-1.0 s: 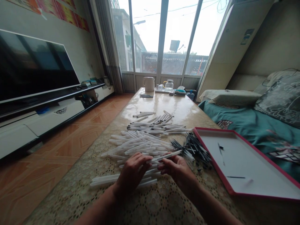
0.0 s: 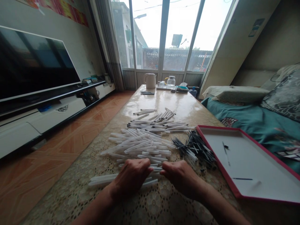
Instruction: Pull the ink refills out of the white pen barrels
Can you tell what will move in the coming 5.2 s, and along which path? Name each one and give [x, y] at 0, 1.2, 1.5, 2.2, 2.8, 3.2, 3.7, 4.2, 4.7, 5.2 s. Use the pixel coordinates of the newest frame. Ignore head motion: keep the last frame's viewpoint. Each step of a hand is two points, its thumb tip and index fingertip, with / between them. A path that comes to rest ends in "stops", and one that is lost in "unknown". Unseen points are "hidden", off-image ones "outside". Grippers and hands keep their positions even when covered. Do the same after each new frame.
white pen barrel: [157, 167] [159, 164] [153, 157] [152, 156] stops
left hand: [152, 168]/[147, 175] [158, 164]/[156, 162] [148, 155]/[147, 154] [147, 153]/[145, 154] [148, 154]/[146, 154] [148, 154]/[147, 154] [149, 154]/[147, 154] [148, 154]/[147, 154] stops
right hand: [161, 172]/[166, 178] [161, 168]/[162, 171] [172, 156]/[174, 169] [171, 156]/[170, 167] [169, 157]/[169, 162] [169, 157]/[168, 158] [171, 155]/[169, 164] [171, 156]/[170, 165] [169, 156]/[170, 163] [170, 154]/[172, 159]

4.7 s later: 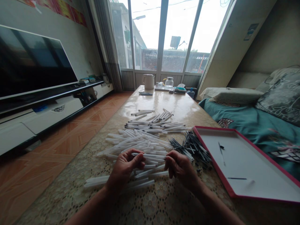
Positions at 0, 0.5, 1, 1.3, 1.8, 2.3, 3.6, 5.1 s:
white pen barrel: [149, 156] [149, 155] [141, 148] hidden hidden hidden hidden hidden
white pen barrel: hidden hidden hidden hidden hidden [166, 127] [153, 176] [152, 164]
ink refill with black tip: hidden [167, 156] [189, 138] [186, 139] hidden hidden hidden hidden
left hand: [145, 154]/[143, 155] [143, 154]/[142, 154] [136, 152]/[137, 149] [137, 154]/[138, 150] [135, 152]/[137, 150] [135, 152]/[138, 151] [148, 174]/[146, 177] [153, 168]/[153, 156]
right hand: [166, 157]/[167, 164] [167, 154]/[169, 160] [196, 139]/[197, 137] [188, 141]/[187, 137] [164, 133]/[161, 131] [162, 130]/[160, 131] [157, 178]/[163, 194] [157, 170]/[161, 176]

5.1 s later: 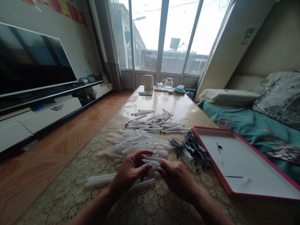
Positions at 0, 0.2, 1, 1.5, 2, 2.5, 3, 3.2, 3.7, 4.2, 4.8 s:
white pen barrel: [153, 162] [151, 160] [148, 156] [149, 156] [149, 155] [149, 156] [149, 155] [149, 156] [149, 155] [135, 143] hidden
ink refill with black tip: hidden hidden hidden hidden hidden hidden hidden hidden [167, 157] [189, 138] hidden
left hand: [154, 166]/[154, 155] [149, 159]/[148, 158] [143, 155]/[141, 155] [144, 154]/[142, 154] [144, 155]/[142, 154] [144, 155]/[142, 154] [144, 155]/[143, 154] [144, 154]/[143, 154] [143, 154]/[142, 153] [133, 146]/[132, 142] [133, 147]/[134, 143]
right hand: [158, 169]/[161, 174] [164, 160]/[163, 167] [167, 158]/[166, 167] [166, 159]/[167, 166] [166, 158]/[165, 164] [167, 157]/[166, 165] [165, 159]/[164, 161] [167, 156]/[166, 167] [166, 156]/[168, 161] [193, 141]/[195, 138] [177, 142]/[174, 140]

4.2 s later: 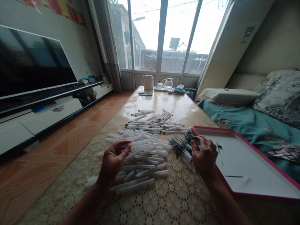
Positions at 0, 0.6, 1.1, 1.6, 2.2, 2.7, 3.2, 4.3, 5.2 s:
white pen barrel: hidden hidden [171, 130] [177, 126] [159, 156] [154, 172] [154, 170] [156, 159] [149, 156]
left hand: [133, 147]/[132, 142] [133, 148]/[134, 144] [132, 149]/[135, 146] [138, 153]/[141, 148] [142, 159]/[146, 158] [151, 172]/[148, 174] [150, 164]/[141, 175] [152, 164]/[152, 154] [145, 156]/[143, 156]
right hand: [193, 141]/[195, 138] [176, 142]/[174, 140] [167, 131]/[168, 127] [177, 126]/[175, 127] [176, 150]/[174, 149] [157, 174]/[161, 183] [159, 173]/[162, 177] [162, 163]/[162, 168] [166, 159]/[167, 167]

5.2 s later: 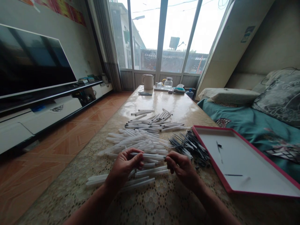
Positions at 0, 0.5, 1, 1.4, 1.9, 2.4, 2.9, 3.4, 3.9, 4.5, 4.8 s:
white pen barrel: [149, 156] [148, 155] [149, 156] [149, 156] [149, 156] [149, 154] [140, 148] [139, 152] hidden hidden hidden
ink refill with black tip: hidden hidden hidden hidden hidden [166, 156] [166, 148] [193, 141] hidden hidden hidden
left hand: [145, 155]/[143, 155] [145, 155]/[142, 154] [146, 156]/[144, 155] [146, 156]/[144, 155] [146, 155]/[144, 155] [144, 154]/[142, 154] [137, 148]/[134, 146] [137, 153]/[136, 149] [151, 165]/[152, 162] [149, 164]/[150, 163] [146, 160]/[147, 162]
right hand: [166, 158]/[167, 166] [166, 158]/[166, 159] [167, 157]/[166, 164] [168, 157]/[168, 168] [165, 159]/[165, 162] [166, 158]/[168, 158] [176, 148]/[178, 153] [194, 142]/[197, 137] [189, 144]/[188, 139] [170, 136]/[168, 134] [167, 129]/[162, 130]

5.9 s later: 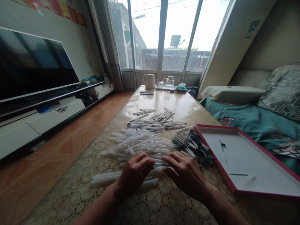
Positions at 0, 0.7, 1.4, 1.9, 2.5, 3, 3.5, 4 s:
white pen barrel: [159, 162] [160, 169] [161, 175] [178, 149] [159, 159] [155, 156] stops
left hand: [153, 166]/[156, 164] [157, 166]/[147, 177] [157, 174]/[151, 181] [144, 155]/[141, 160] [159, 165]/[158, 153] [149, 155]/[148, 154] stops
right hand: [165, 167]/[163, 163] [165, 171]/[170, 176] [164, 177]/[169, 187] [182, 152]/[186, 160] [166, 165]/[167, 171] [174, 156]/[175, 169] [169, 161]/[170, 157] [172, 158]/[172, 166]

